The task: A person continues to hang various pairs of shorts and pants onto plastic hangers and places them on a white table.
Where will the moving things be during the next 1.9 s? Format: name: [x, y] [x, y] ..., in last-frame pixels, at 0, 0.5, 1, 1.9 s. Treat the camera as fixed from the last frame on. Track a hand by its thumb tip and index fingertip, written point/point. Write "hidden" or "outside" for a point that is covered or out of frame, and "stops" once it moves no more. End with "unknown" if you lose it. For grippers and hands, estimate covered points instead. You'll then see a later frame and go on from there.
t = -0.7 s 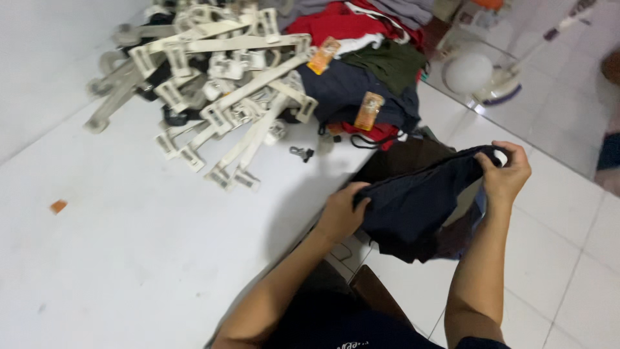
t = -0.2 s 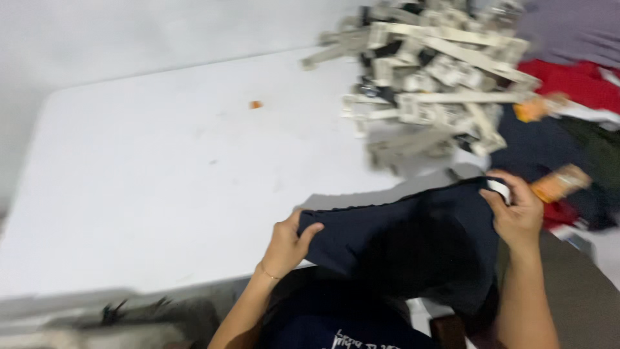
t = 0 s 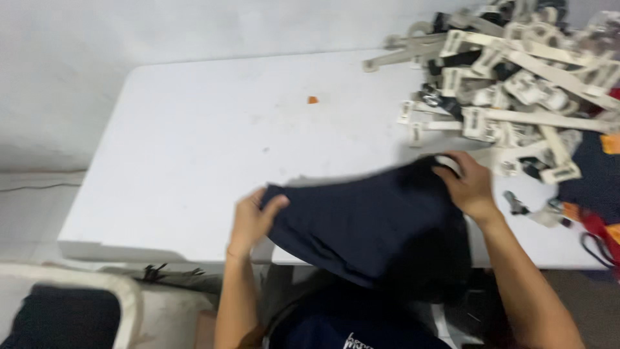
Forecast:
navy blue shorts: [373, 228] [332, 194] [337, 187] [325, 186]
left hand: [287, 196]/[278, 199] [265, 112]/[260, 110] [274, 143]/[250, 140] [278, 224]/[271, 220]
right hand: [435, 165]/[442, 155] [378, 114]/[383, 111] [370, 126]/[380, 110] [377, 164]/[406, 165]

